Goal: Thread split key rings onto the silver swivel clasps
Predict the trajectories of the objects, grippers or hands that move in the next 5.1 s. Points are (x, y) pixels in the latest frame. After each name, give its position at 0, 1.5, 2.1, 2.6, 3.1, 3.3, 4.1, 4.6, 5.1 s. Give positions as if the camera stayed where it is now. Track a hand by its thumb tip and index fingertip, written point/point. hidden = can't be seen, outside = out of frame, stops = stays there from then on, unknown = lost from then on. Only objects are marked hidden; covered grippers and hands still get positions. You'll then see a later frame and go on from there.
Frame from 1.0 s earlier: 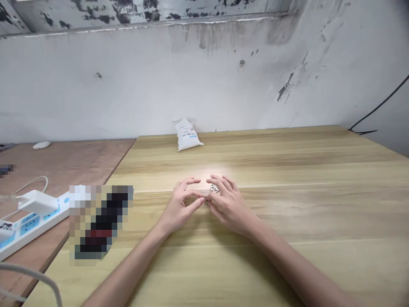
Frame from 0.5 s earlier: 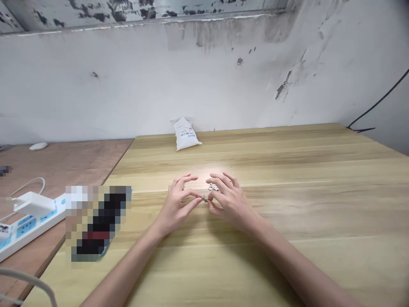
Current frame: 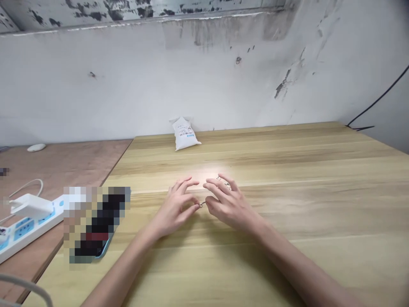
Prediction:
silver swivel clasp: hidden hidden (206, 198) (200, 195) (198, 199) (201, 199) (199, 198) (197, 201) (217, 191)
split key ring: hidden hidden (190, 195) (194, 195) (196, 198) (199, 198) (196, 196) (195, 199) hidden
left hand: (199, 203)/(199, 207) (190, 195)/(191, 199) (188, 195)/(191, 198) (191, 195)/(191, 197) (196, 197)/(196, 199) (200, 198)/(200, 199) (197, 197)/(197, 199) (195, 196)/(196, 201) (178, 182)/(180, 181)
right hand: (210, 197)/(211, 203) (211, 188)/(209, 192) (208, 195)/(207, 198) (206, 194)/(200, 194) (199, 199)/(199, 192) (201, 198)/(196, 196) (200, 197)/(199, 199) (199, 200)/(198, 204) (220, 190)/(219, 192)

